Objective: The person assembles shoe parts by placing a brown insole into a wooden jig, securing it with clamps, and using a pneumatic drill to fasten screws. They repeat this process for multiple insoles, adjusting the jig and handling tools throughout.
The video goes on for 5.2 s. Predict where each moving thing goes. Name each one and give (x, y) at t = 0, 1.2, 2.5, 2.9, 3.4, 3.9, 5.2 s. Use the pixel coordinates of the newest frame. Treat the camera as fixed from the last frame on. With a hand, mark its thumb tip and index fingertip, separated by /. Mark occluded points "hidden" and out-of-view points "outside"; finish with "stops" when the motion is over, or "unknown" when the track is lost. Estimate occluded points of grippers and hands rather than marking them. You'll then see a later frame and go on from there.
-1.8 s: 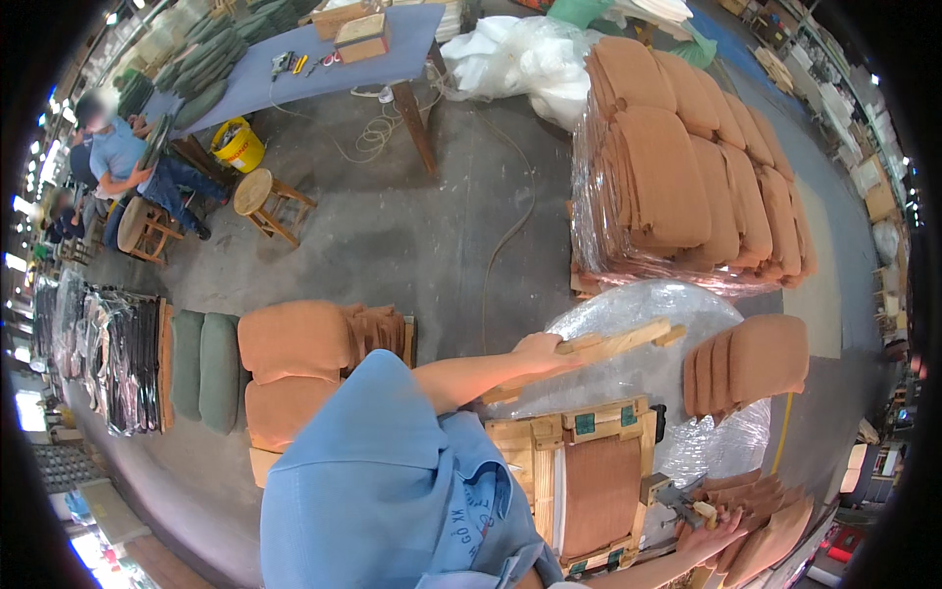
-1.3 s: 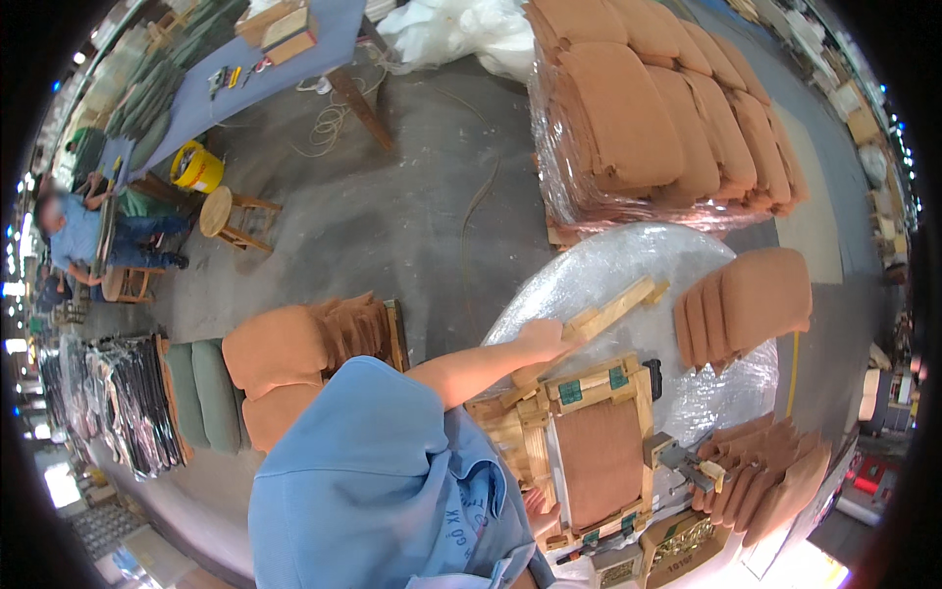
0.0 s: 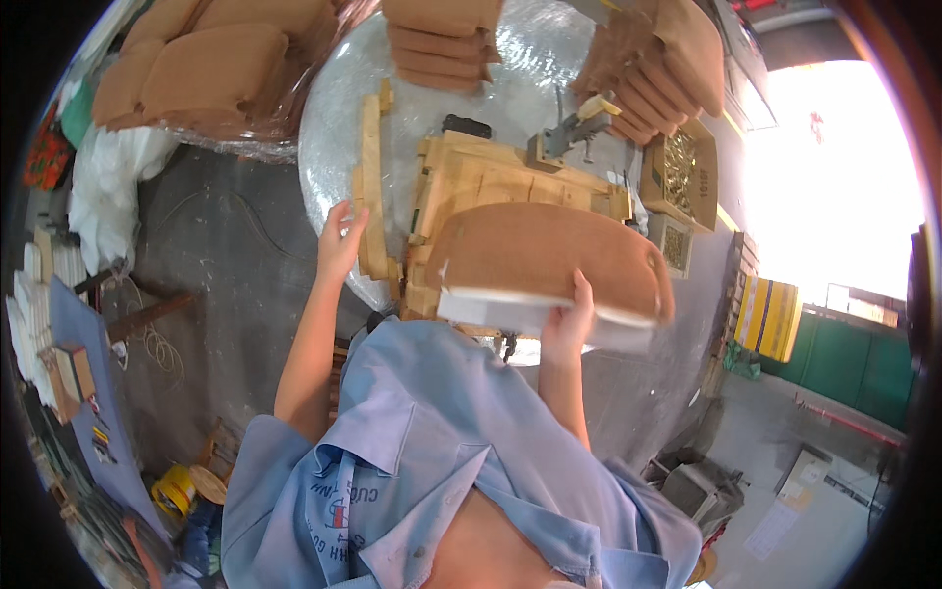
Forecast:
brown fabric-covered panel: (548, 265) (486, 34) (554, 49) stops
brown fabric-covered panel: (442, 12) (442, 12) outside outside (440, 211) (493, 283) (596, 204)
left hand: (367, 218)/(350, 208) (455, 100)/(448, 87) (389, 170)/(372, 138) (395, 163)/(372, 134) (296, 140)/(313, 121) (468, 227)/(462, 189) (655, 250)/(654, 228)
right hand: (577, 273)/(577, 269) (544, 132)/(513, 111) outside (515, 111)/(535, 88) (484, 333)/(505, 289) (591, 357)/(584, 324) (572, 244)/(569, 227)

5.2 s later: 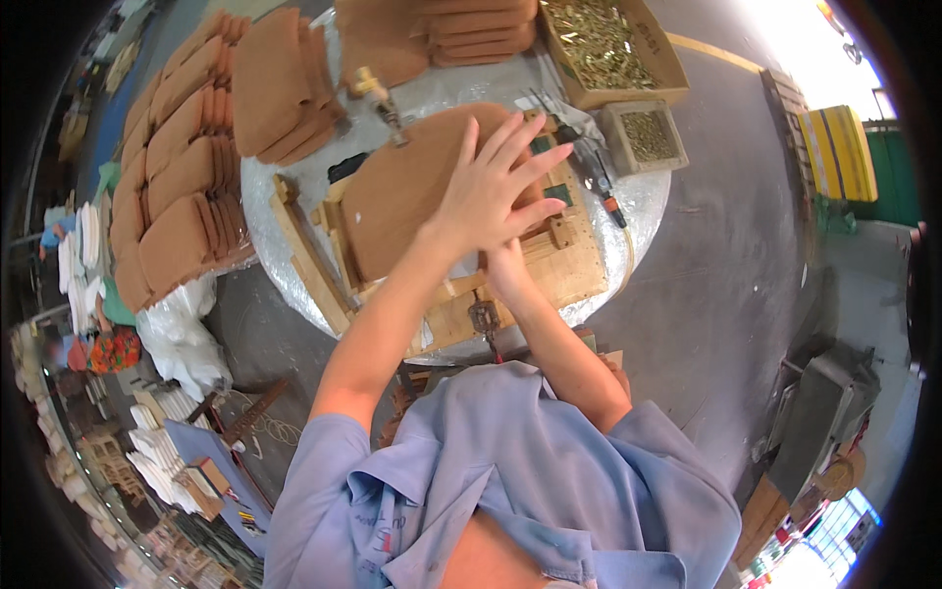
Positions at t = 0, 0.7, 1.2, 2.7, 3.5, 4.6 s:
brown fabric-covered panel: (419, 191) (435, 189) (477, 182) (465, 187) (465, 197) (454, 199)
wooden flap with green hinges: (553, 174) (553, 174) (553, 174) (544, 155) (553, 163) (546, 138)
left hand: (539, 186)/(529, 157) (529, 162)/(514, 159) (540, 170)/(521, 167) (545, 167)/(540, 165) (544, 176)/(538, 164) (529, 158)/(522, 139)
right hand: (469, 226)/(467, 206) (475, 164)/(482, 151) (479, 177)/(476, 153) (536, 162)/(547, 163) (559, 212)/(570, 210) (541, 152)/(553, 163)

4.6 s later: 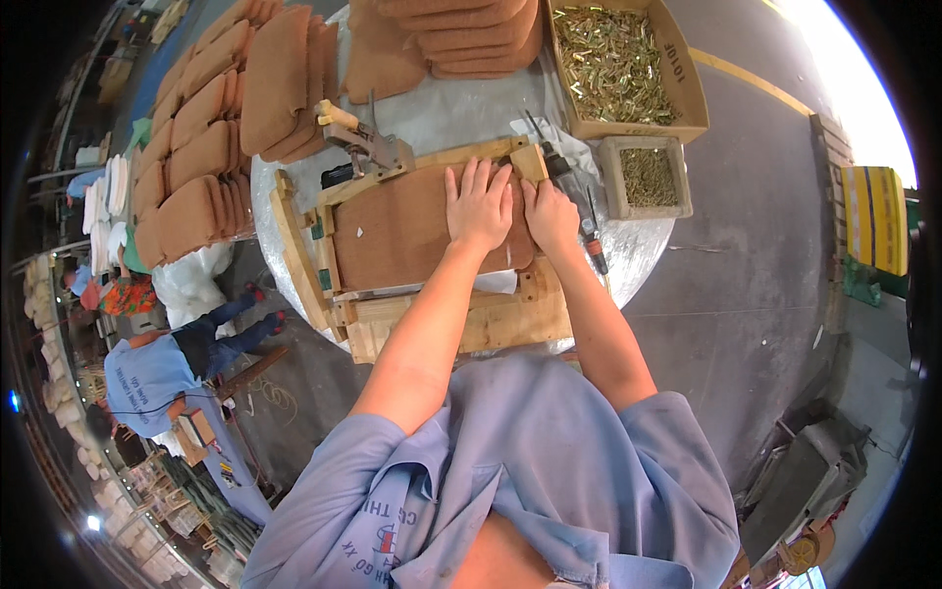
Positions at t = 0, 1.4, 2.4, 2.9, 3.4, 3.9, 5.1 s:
wooden flap with green hinges: (531, 169) (487, 186) (505, 187) stops
wooden flap with green hinges: (321, 253) (321, 253) (333, 238) hidden hidden hidden hidden
left hand: (508, 190)/(506, 168) (371, 235)/(360, 231) (343, 206)/(334, 183) (343, 210)/(337, 191) (354, 220)/(334, 193) stops
right hand: (526, 184)/(539, 195) (493, 206)/(505, 169) (496, 175)/(499, 153) (490, 186)/(495, 157) (485, 177)/(491, 149) (486, 181)/(492, 156) (535, 133)/(549, 135)

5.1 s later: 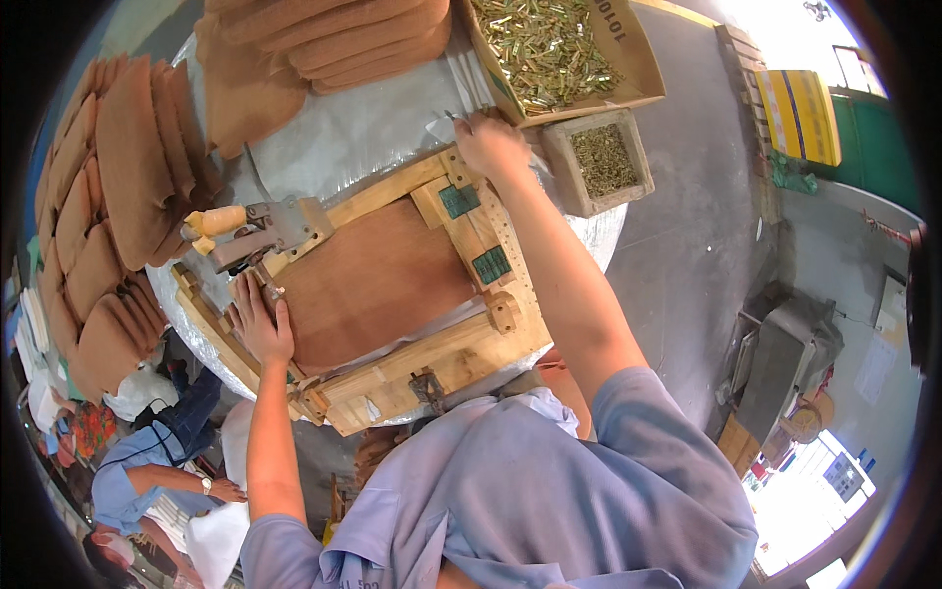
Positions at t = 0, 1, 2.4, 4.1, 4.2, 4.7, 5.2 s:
left hand: (280, 300)/(247, 276) (279, 297)/(248, 273) (277, 298)/(248, 276) (292, 290)/(257, 267) (290, 288)/(254, 265) (381, 384)/(353, 358) (383, 382)/(372, 360)
right hand: (461, 127)/(475, 123) (466, 227)/(463, 208) (505, 209)/(491, 187) (416, 192)/(413, 152) (412, 185)/(412, 143) (465, 379)/(476, 362) (450, 413)/(459, 402)

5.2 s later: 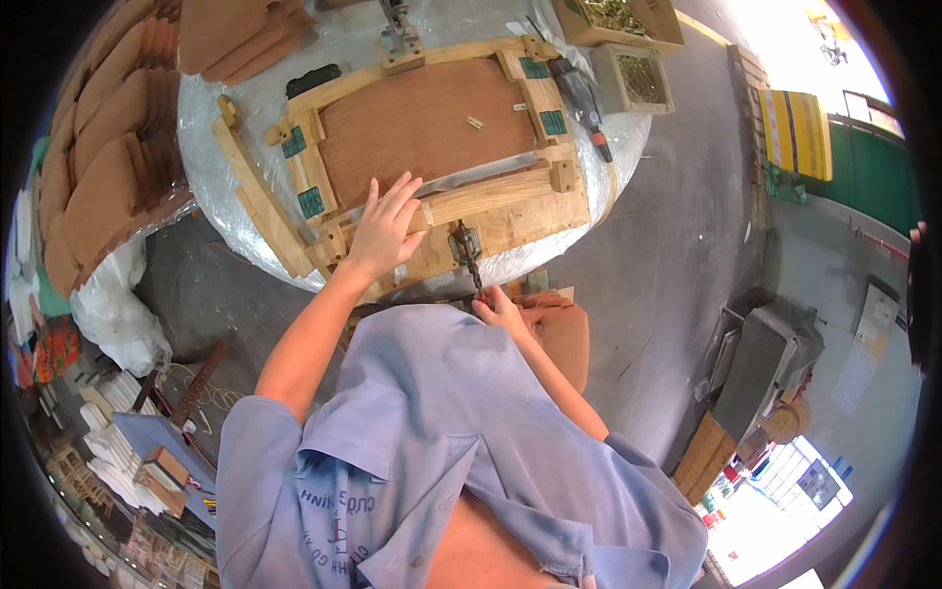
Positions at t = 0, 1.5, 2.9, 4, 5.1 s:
long curved wooden bar: (258, 194) (258, 194) (258, 194) (258, 194) (247, 259)
left hand: (420, 235)/(417, 205) (411, 219)/(399, 179) (356, 117)/(331, 88) (346, 94)/(338, 91) (238, 269)/(260, 260)
right hand: (471, 304)/(480, 297) (449, 206)/(456, 212) (487, 63)/(491, 40) (482, 58)/(489, 52) (442, 30)/(451, 14)

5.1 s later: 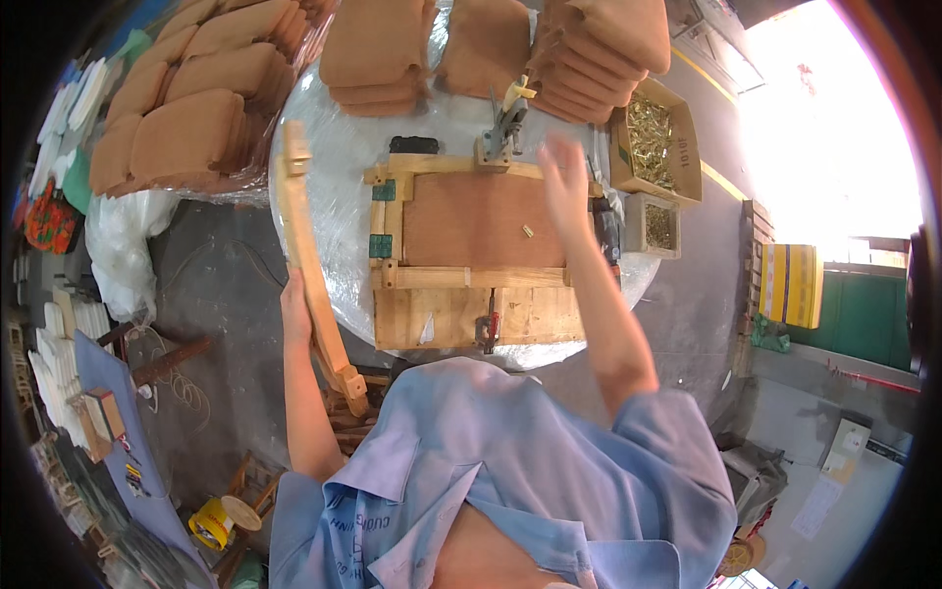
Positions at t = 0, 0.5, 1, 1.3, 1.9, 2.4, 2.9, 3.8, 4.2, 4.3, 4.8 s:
long curved wooden bar: (306, 265) (442, 253) (479, 190) (482, 193) (477, 190) (472, 189) (470, 187) (496, 185) stops
toggle clamp with yellow handle: (506, 124) (509, 141) (503, 122) (496, 124) (501, 128) (516, 142) (518, 144) (499, 149) stops
small brass clip: (527, 231) (527, 231) (527, 231) (527, 231) (527, 231) (527, 231) (527, 231) (519, 228) (518, 226) (516, 226) (439, 209)
left hand: (298, 268)/(316, 272) (447, 267)/(424, 239) (497, 209)/(496, 180) (501, 202)/(497, 176) (500, 201)/(496, 172) (500, 199)/(493, 172) (507, 204)/(498, 177) (516, 235)/(510, 223) (510, 233)/(504, 224) (512, 234)/(505, 227) (438, 215)/(434, 220)
right hand: (537, 153)/(546, 142) (480, 57)/(490, 64) (494, 60)/(500, 82) (498, 54)/(502, 74) (508, 44)/(504, 56) (483, 70)/(500, 76) (487, 84)/(495, 99) (556, 222)/(563, 225) stops

